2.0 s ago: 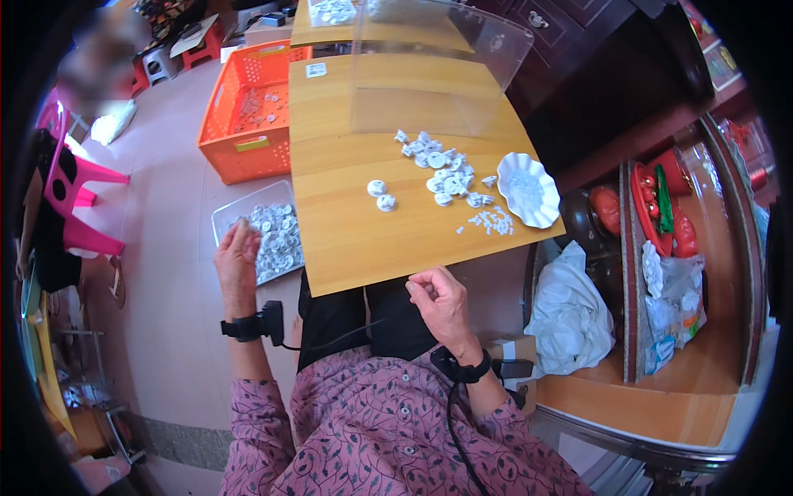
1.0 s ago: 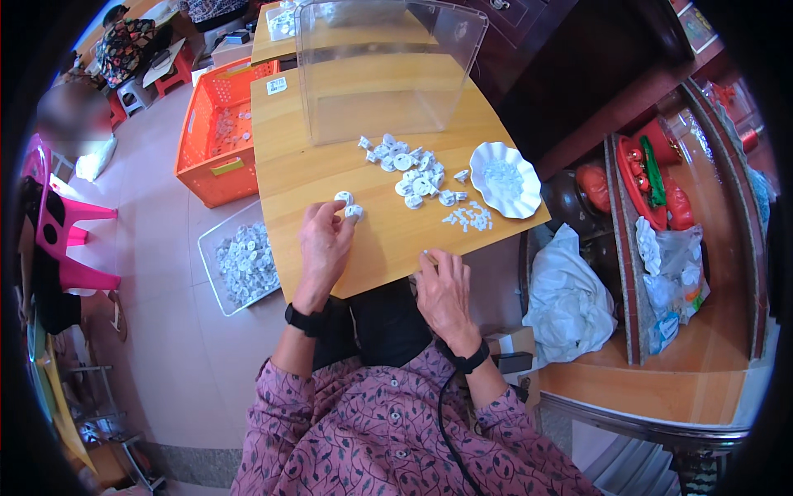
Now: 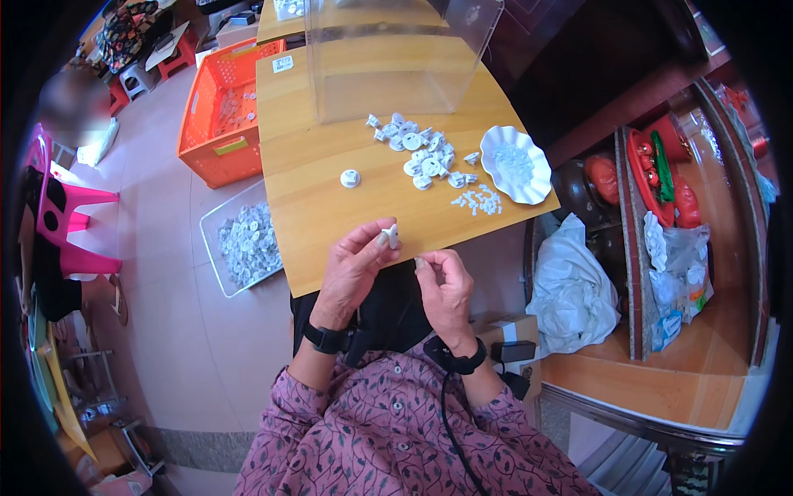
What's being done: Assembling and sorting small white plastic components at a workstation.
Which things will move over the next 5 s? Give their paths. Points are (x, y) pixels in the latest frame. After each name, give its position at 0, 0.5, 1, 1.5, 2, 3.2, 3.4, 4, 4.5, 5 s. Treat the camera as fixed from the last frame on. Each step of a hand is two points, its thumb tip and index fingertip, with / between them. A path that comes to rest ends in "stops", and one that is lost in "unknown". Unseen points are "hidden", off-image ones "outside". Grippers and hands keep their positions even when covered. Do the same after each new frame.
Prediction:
round white plastic part: (390, 237) (396, 253) (395, 259) (398, 260) (395, 260) (395, 266) (395, 266) (314, 242) hidden hidden
left hand: (382, 236)/(390, 223) (378, 254)/(391, 240) (380, 257)/(395, 246) (380, 257)/(396, 248) (382, 257)/(395, 248) (382, 258)/(396, 259) (380, 259)/(395, 261) (299, 239)/(313, 239) (213, 227)/(221, 228) (351, 230)/(352, 222)
right hand: (422, 261)/(424, 258) (411, 259)/(414, 259) (408, 258)/(410, 256) (408, 258)/(412, 258) (405, 259)/(412, 259) (405, 264)/(407, 264) (406, 263)/(406, 264) (405, 268)/(408, 266) (485, 238)/(484, 219) (497, 220)/(497, 195)

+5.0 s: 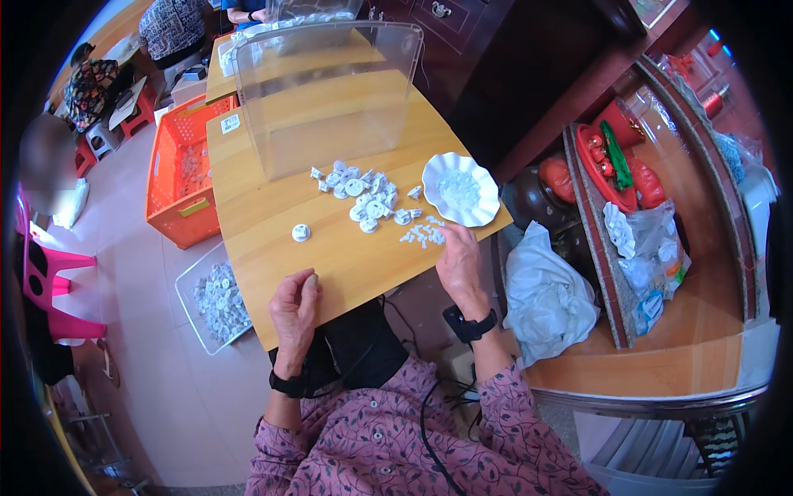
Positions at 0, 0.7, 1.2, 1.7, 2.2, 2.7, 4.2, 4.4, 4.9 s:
pile of small white plastic pins: (424, 233) (424, 233) (424, 233) (424, 233) (424, 233) (413, 234) (408, 253) (408, 253) (399, 259)
right hand: (449, 248)/(445, 223) (452, 210)/(441, 196) (454, 213)/(445, 199) (448, 215)/(439, 209) (438, 238)/(424, 219) (431, 235)/(418, 217) (439, 244)/(434, 220) (434, 250)/(427, 226) (418, 274)/(408, 248)

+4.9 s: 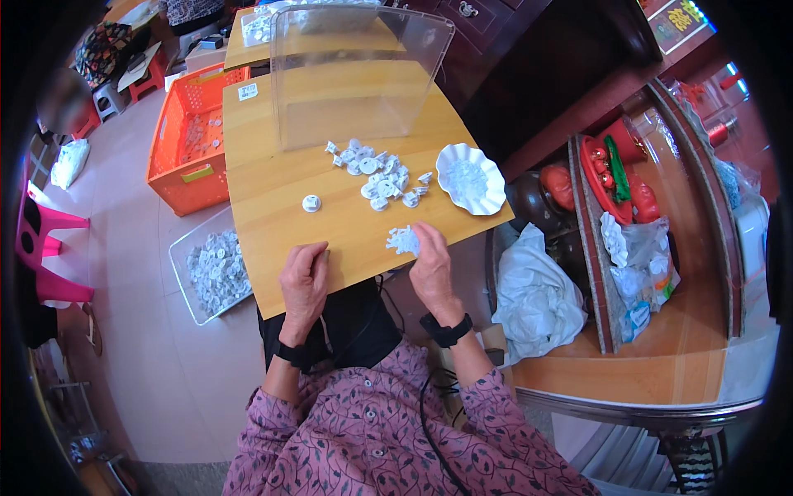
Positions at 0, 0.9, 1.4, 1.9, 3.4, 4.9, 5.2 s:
round white plastic part: (311, 203) (311, 203) (311, 203) (311, 203) (311, 203) (317, 231) (316, 234)
left hand: (323, 255)/(322, 248) (321, 253)/(320, 246) (316, 251)/(318, 244) (318, 254)/(318, 246) (322, 253)/(319, 245) (319, 235)/(313, 223) (316, 240)/(312, 228)
right hand: (420, 257)/(413, 230) (427, 255)/(418, 239) (430, 253)/(422, 240) (437, 252)/(427, 234) (406, 267)/(393, 250) (426, 263)/(415, 246) (424, 264)/(415, 247)

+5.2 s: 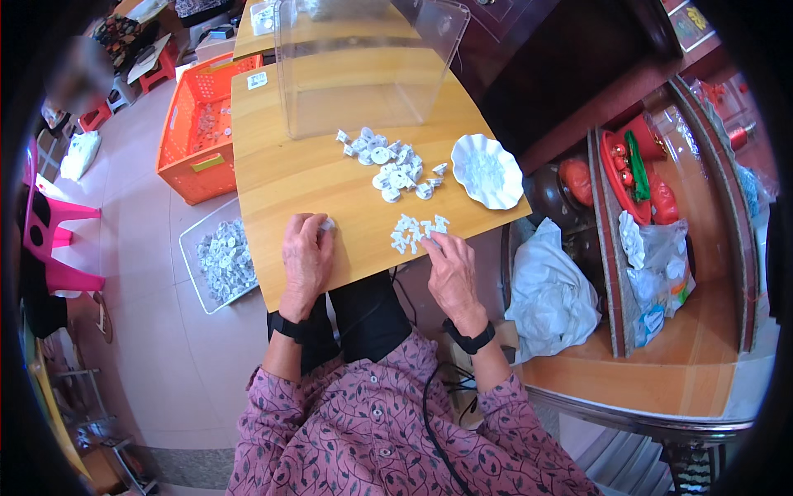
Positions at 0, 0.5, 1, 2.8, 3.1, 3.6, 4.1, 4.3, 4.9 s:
round white plastic part: (327, 224) (343, 236) (354, 262) (359, 273) stops
small white plastic pin: hidden hidden (415, 253) (375, 275) (372, 279) (373, 280) (384, 269) (384, 270) (376, 271)
left hand: (327, 231)/(323, 219) (344, 244)/(338, 231) (344, 263)/(353, 252) (341, 270)/(357, 257) (344, 277)/(356, 258) stops
right hand: (438, 259)/(429, 240) (431, 259)/(430, 252) (421, 260)/(418, 254) (384, 272)/(381, 274) (377, 281)/(377, 278) (375, 284)/(380, 282) (394, 264)/(389, 272) (393, 265)/(387, 272) (385, 273)/(383, 270)

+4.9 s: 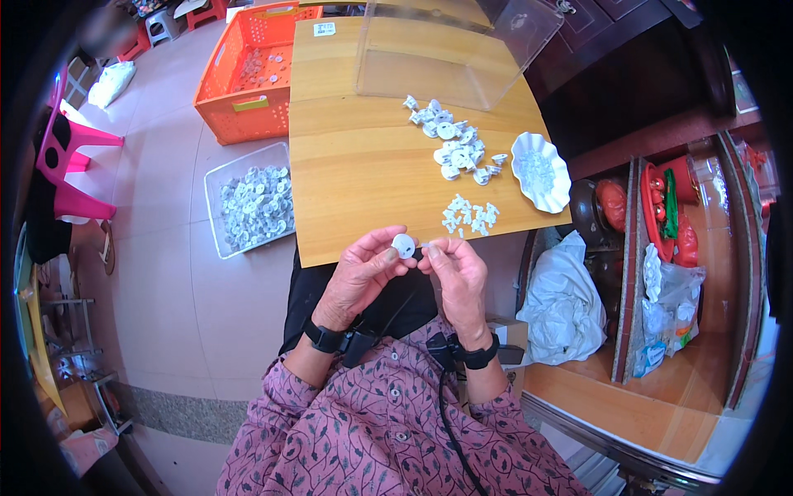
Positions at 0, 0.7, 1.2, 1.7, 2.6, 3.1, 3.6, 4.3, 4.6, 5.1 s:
left hand: (390, 250)/(401, 229) (395, 259)/(401, 232) (397, 263)/(402, 235) (399, 267)/(405, 241) (397, 267)/(403, 241) (390, 261)/(395, 237) (262, 194)/(266, 184) (368, 204)/(368, 195) (434, 186)/(429, 177) (439, 177)/(444, 164)
right hand: (432, 249)/(429, 246) (416, 254)/(422, 249) (414, 255)/(421, 251) (412, 257)/(418, 256) (410, 258)/(416, 255) (407, 254)/(411, 251) (428, 257)/(431, 255) (451, 250)/(451, 230) (447, 248)/(446, 231) (455, 249)/(460, 242)

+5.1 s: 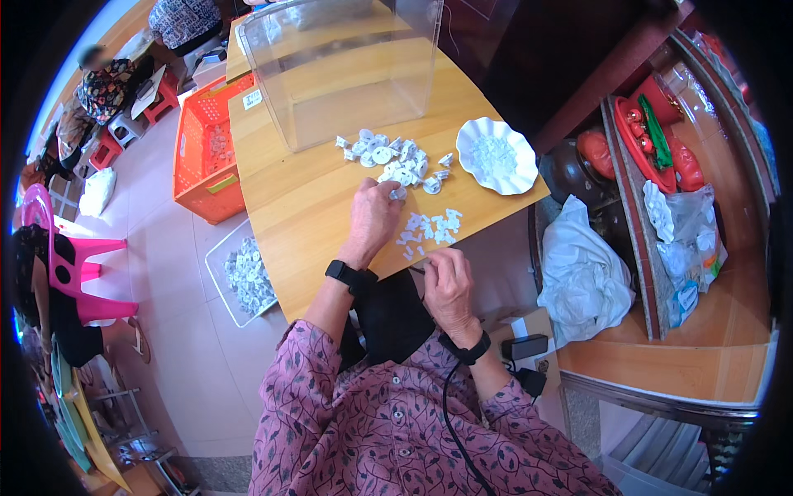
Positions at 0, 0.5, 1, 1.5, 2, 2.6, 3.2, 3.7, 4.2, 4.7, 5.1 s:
round white plastic part: (398, 193) (393, 200) (390, 211) (377, 227) (375, 266) (374, 275) (371, 277) (368, 286) stops
left hand: (396, 199)/(396, 185) (398, 206)/(391, 195) (393, 218)/(385, 210) (374, 232)/(374, 227) (355, 266)/(370, 248) (370, 287)/(374, 259) (372, 290)/(374, 261) (374, 295)/(378, 271) stops
right hand: (429, 264)/(430, 256) (421, 269)/(415, 256) (417, 268)/(413, 263) (420, 257)/(423, 255) (397, 270)/(403, 267) (382, 278)/(394, 272) (380, 281)/(390, 276) (381, 287)/(386, 281) stops

